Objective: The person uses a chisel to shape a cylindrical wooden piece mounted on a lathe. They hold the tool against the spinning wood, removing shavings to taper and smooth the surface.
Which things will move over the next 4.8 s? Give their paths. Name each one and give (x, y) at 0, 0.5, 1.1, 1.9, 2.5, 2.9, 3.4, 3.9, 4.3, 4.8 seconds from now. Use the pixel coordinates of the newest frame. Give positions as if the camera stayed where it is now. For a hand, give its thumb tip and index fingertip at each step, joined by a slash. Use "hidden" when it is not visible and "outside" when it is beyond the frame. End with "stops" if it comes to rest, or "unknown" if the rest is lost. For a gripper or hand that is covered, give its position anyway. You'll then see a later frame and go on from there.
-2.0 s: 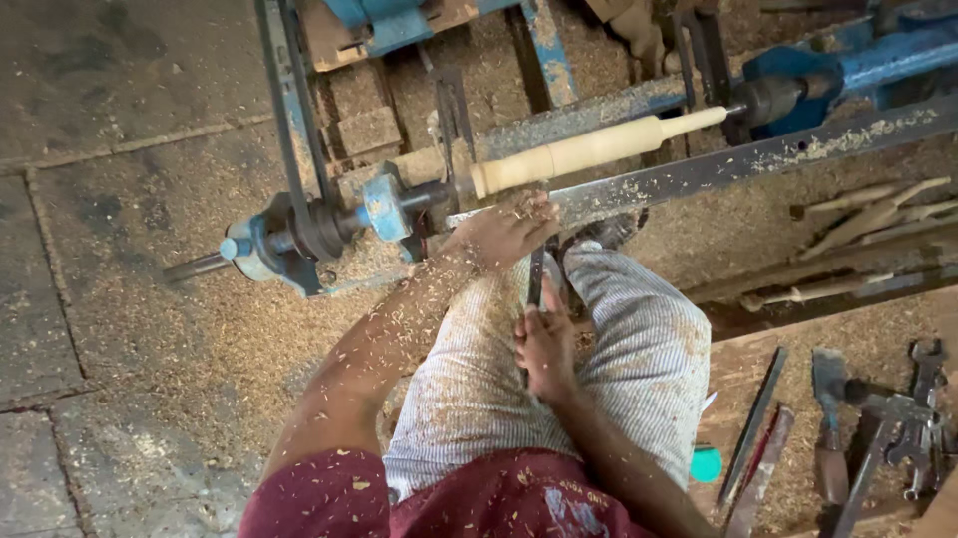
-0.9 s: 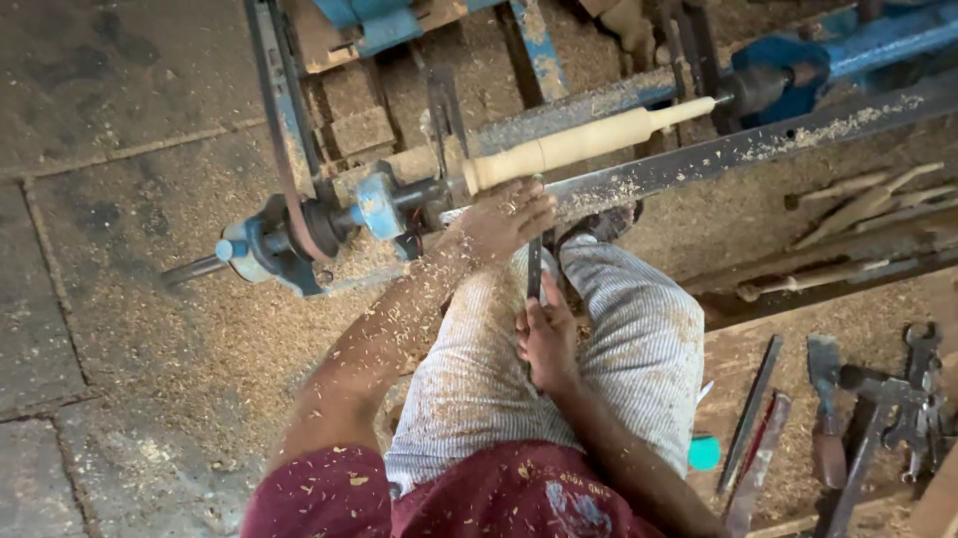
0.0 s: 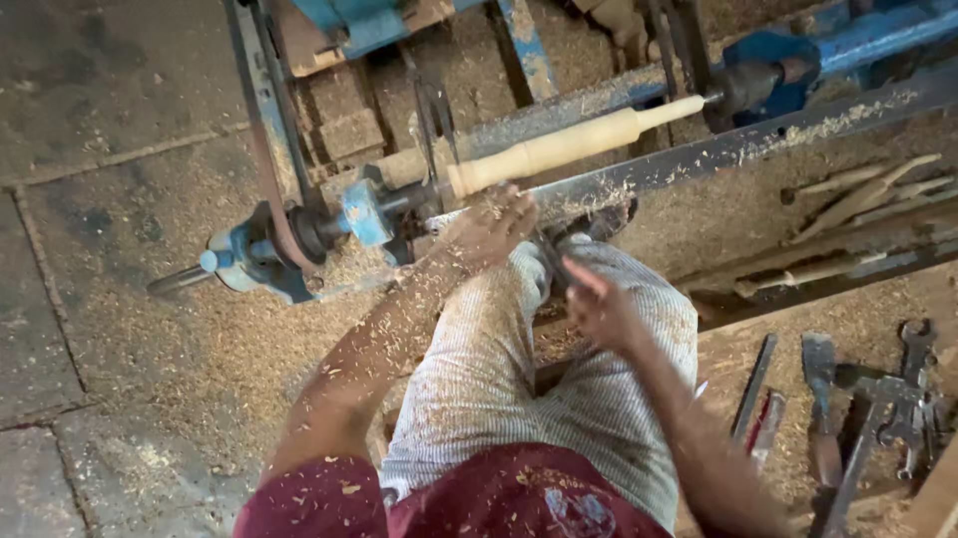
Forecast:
narrow dark metal chisel: (566, 281) (548, 290) (546, 291) (543, 287) (570, 266) (561, 274) (539, 283) (531, 284) (555, 277) (550, 276)
left hand: (452, 229)/(504, 197) (519, 245)/(542, 211) (450, 225)/(510, 181) (462, 214)/(503, 182) (519, 213)/(530, 197) (518, 218)/(529, 195) (517, 221)/(530, 198) (497, 212)/(524, 175) (413, 263)/(482, 186) (511, 229)/(528, 205)
right hand: (574, 297)/(567, 256) (553, 313)/(560, 281) (548, 300)/(548, 269) (542, 306)/(552, 272) (583, 284)/(578, 256) (561, 286)/(557, 254) (539, 298)/(537, 270) (527, 294)/(538, 258) (560, 295)/(557, 255) (556, 291)/(553, 262)

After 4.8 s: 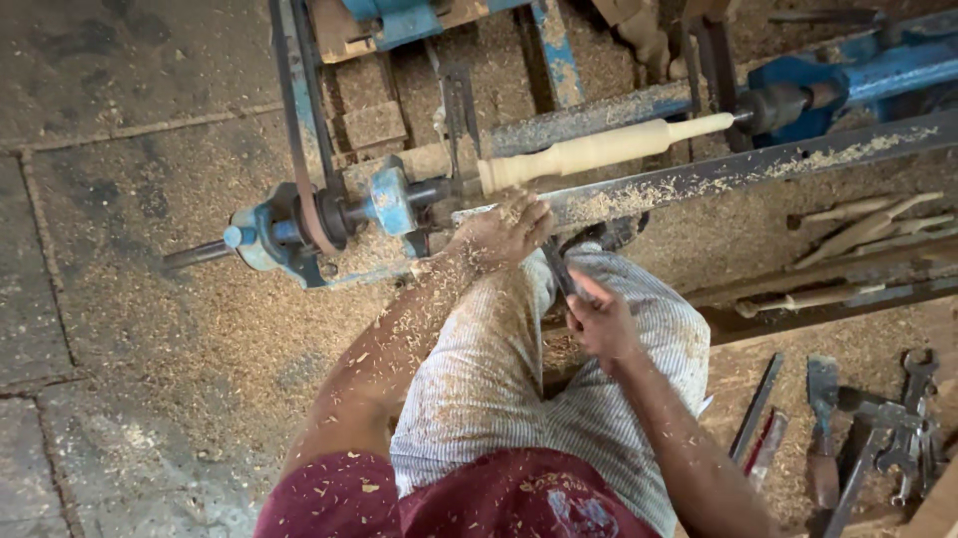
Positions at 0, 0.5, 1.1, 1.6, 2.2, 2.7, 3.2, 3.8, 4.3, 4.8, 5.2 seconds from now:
narrow dark metal chisel: (566, 285) (556, 292) (569, 289) (568, 283) (543, 296) (533, 300) (567, 282) (584, 264) (556, 291) (529, 300) (555, 288)
left hand: (527, 238)/(547, 215) (520, 215)/(547, 205) (532, 229)/(548, 217) (531, 228)/(543, 216) (459, 212)/(511, 197) (521, 226)/(534, 203) (531, 222)/(541, 214) (524, 235)/(534, 213) (487, 208)/(503, 197) (461, 212)/(510, 186) (504, 210)/(515, 194)
right hand: (572, 300)/(569, 272) (560, 305)/(564, 276) (571, 304)/(571, 270) (575, 300)/(571, 270) (547, 307)/(552, 280) (531, 306)/(542, 276) (576, 301)/(570, 267) (596, 279)/(582, 251) (559, 306)/(554, 277) (527, 307)/(538, 277) (558, 303)/(562, 273)

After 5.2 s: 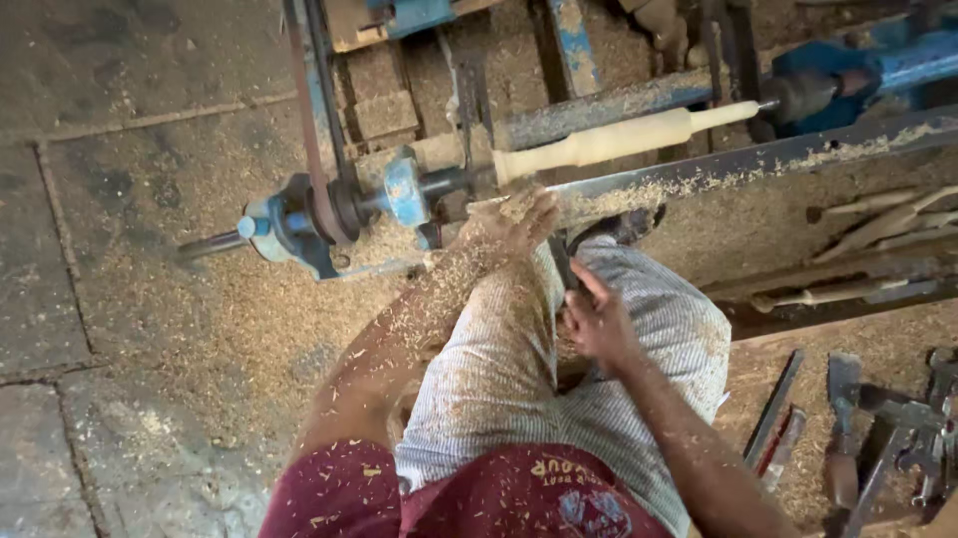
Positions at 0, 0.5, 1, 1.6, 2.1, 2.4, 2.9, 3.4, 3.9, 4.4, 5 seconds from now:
narrow dark metal chisel: (569, 279) (591, 273) (605, 259) (561, 286) (543, 278) (566, 274) (596, 272) (590, 267) (556, 290) (585, 278) (548, 290)
left hand: (518, 201)/(529, 184) (540, 224)/(555, 208) (540, 225)/(549, 206) (536, 234)/(549, 210) (497, 198)/(543, 175) (506, 194)/(551, 178) (535, 235)/(559, 208) (543, 215)/(557, 199) (554, 235)/(571, 203) (493, 203)/(525, 187) (554, 224)/(570, 210)
right hand: (572, 294)/(577, 264) (598, 292)/(591, 259) (610, 273)/(597, 242) (563, 298)/(568, 267) (541, 284)/(552, 254) (568, 287)/(575, 257) (599, 286)/(592, 250) (599, 279)/(590, 244) (548, 307)/(565, 272) (591, 300)/(587, 259) (544, 305)/(562, 273)

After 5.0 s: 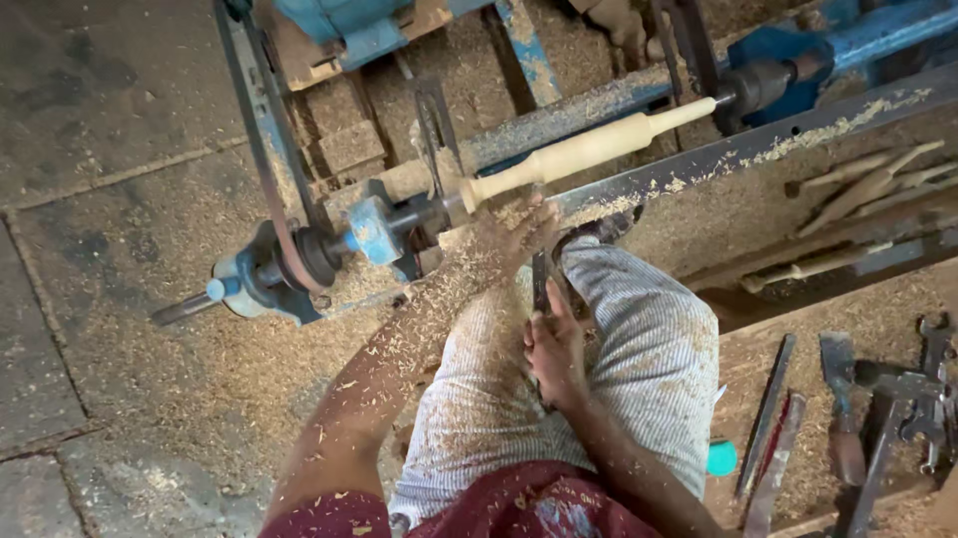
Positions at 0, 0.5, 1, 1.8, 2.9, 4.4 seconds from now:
narrow dark metal chisel: (540, 302) (562, 295) (519, 302) (526, 302) (544, 299) (514, 305)
left hand: (539, 232)/(554, 218) (462, 236)/(498, 200) (486, 232)/(497, 201) (537, 251)/(550, 217) (487, 221)/(505, 199) (494, 226)/(534, 212)
right hand: (538, 319)/(552, 283) (562, 308)/(567, 274) (512, 320)/(535, 284) (520, 324)/(537, 285) (548, 311)/(550, 279) (507, 318)/(528, 282)

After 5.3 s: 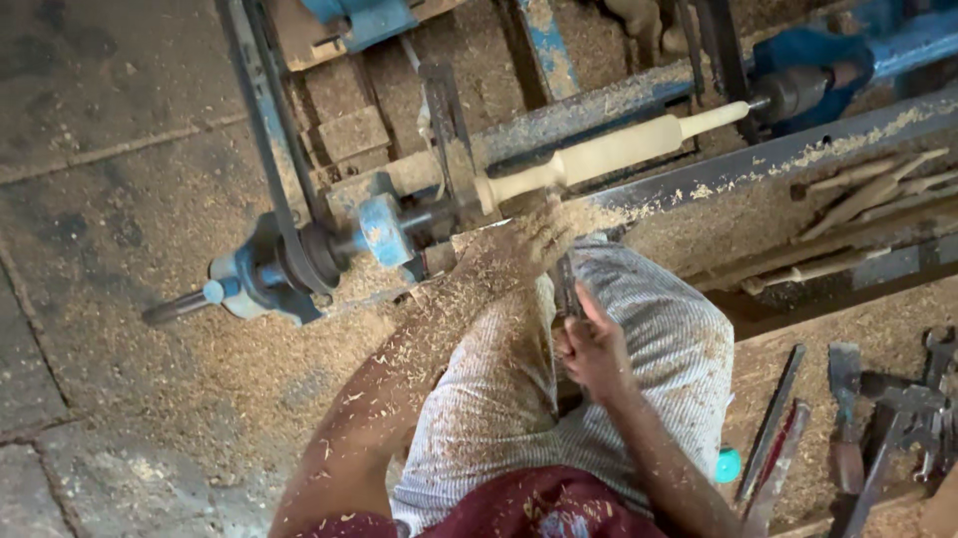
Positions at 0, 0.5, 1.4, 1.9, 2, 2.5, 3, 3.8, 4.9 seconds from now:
narrow dark metal chisel: (569, 299) (603, 299) (576, 304) (560, 306) (567, 304) (582, 295) (602, 291) (581, 314) (714, 383)
left hand: (504, 225)/(551, 195) (482, 259)/(544, 193) (532, 234)/(560, 215) (532, 241)/(558, 218) (531, 238)/(559, 218) (533, 246)/(552, 221) (535, 241)/(547, 225) (528, 239)/(550, 220) (658, 243)/(649, 197)
right hand: (573, 326)/(583, 284) (601, 313)/(598, 271) (567, 313)/(573, 277) (561, 318)/(569, 281) (570, 316)/(573, 275) (589, 312)/(584, 268) (602, 301)/(589, 261) (575, 315)/(574, 279) (676, 419)/(680, 397)

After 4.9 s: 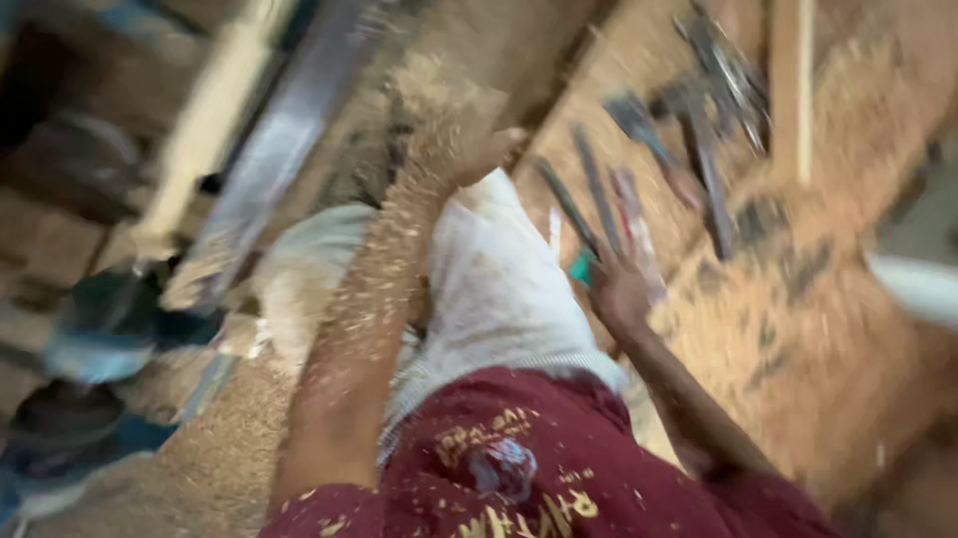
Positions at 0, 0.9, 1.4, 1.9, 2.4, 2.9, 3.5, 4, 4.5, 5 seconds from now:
wide flat chisel with wooden handle: (659, 152) (692, 173) (471, 31) (417, 40) (405, 44) (401, 66) (396, 89) (381, 112) (356, 132) (339, 150)
left hand: (476, 106)/(442, 65) (332, 84)/(283, 60) (435, 141)/(431, 114) (394, 145)/(394, 94) (390, 147)/(398, 99) (392, 144)/(396, 96) (387, 151)/(388, 105) (381, 164)/(382, 120) (362, 177)/(366, 131) (356, 187)/(356, 140)
right hand: (597, 263)/(594, 242) (680, 226)/(670, 234) (522, 184)/(521, 178) (495, 148)/(476, 123) (490, 151)/(470, 126) (488, 154)/(475, 126) (480, 166)/(468, 132) (473, 179)/(463, 144) (456, 193)/(445, 154) (449, 201)/(438, 162)

